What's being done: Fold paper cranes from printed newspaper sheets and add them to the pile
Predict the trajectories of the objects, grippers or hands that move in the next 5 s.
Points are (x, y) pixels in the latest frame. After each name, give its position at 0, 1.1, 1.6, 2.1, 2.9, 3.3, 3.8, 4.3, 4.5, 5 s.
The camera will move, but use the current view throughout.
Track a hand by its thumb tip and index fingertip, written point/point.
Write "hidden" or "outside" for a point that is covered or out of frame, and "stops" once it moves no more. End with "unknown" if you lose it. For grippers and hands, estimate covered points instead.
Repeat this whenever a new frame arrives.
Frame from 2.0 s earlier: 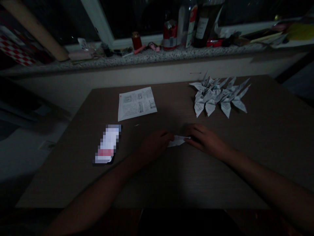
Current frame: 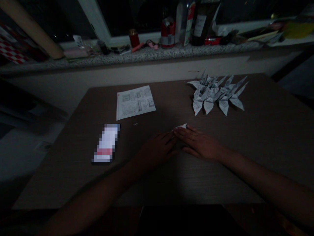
partly folded newspaper crane: (178, 130) (175, 132) (175, 133) (176, 133) (176, 134) (176, 134) (176, 134) (175, 134) (177, 137) (176, 140)
left hand: (177, 152)/(178, 139) (179, 154)/(181, 139) (174, 139)/(173, 129) (174, 139)/(176, 133) (172, 139)/(174, 136) (172, 139)/(174, 137) (172, 140)/(173, 138) (174, 144)/(175, 138) (172, 145)/(175, 141) (170, 147)/(175, 142)
right hand: (183, 149)/(174, 132) (185, 140)/(177, 133) (179, 141)/(177, 136) (179, 139)/(179, 130) (180, 140)/(177, 137) (181, 139)/(178, 138) (181, 140)/(178, 139) (181, 143)/(176, 140) (182, 144)/(177, 141) (186, 147)/(176, 144)

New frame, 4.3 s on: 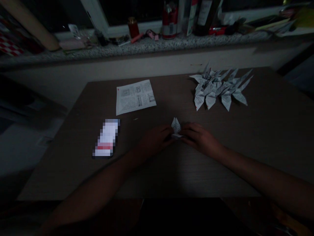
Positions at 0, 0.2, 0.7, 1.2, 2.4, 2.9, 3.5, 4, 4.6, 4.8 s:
left hand: (174, 139)/(175, 134) (172, 140)/(175, 136) (170, 142)/(175, 137) (171, 145)/(174, 139) (168, 143)/(177, 136) (167, 145)/(176, 139) (167, 148)/(176, 140) (166, 146)/(175, 142) (171, 137)/(173, 134) (171, 134)/(172, 132)
right hand: (181, 138)/(177, 135) (182, 139)/(177, 137) (186, 142)/(176, 139) (186, 143)/(178, 136) (182, 140)/(172, 133) (183, 143)/(172, 133) (184, 144)/(173, 137) (184, 145)/(173, 136) (187, 135)/(180, 131) (186, 131)/(181, 124)

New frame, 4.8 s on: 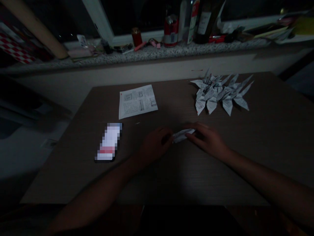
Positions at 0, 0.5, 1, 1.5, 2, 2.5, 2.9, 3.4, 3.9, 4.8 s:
left hand: (173, 138)/(174, 136) (173, 139)/(174, 132) (173, 139)/(174, 133) (174, 140)/(178, 135) (175, 141)/(176, 138) (174, 142)/(176, 140) (174, 146)/(177, 142) (172, 147)/(179, 142) (173, 148)/(176, 142) (170, 148)/(176, 143)
right hand: (187, 135)/(183, 129) (183, 140)/(179, 136) (181, 142)/(178, 134) (181, 141)/(182, 131) (182, 141)/(181, 137) (184, 142)/(178, 140) (185, 147)/(178, 142) (188, 146)/(177, 143) (187, 145)/(180, 140) (185, 144)/(176, 140)

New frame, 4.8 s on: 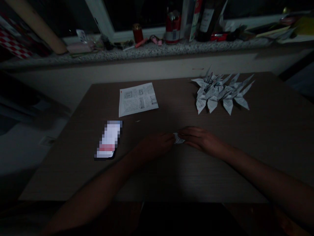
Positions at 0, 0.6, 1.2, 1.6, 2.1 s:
left hand: (171, 146)/(176, 141) (173, 149)/(180, 141) (176, 153)/(182, 143) stops

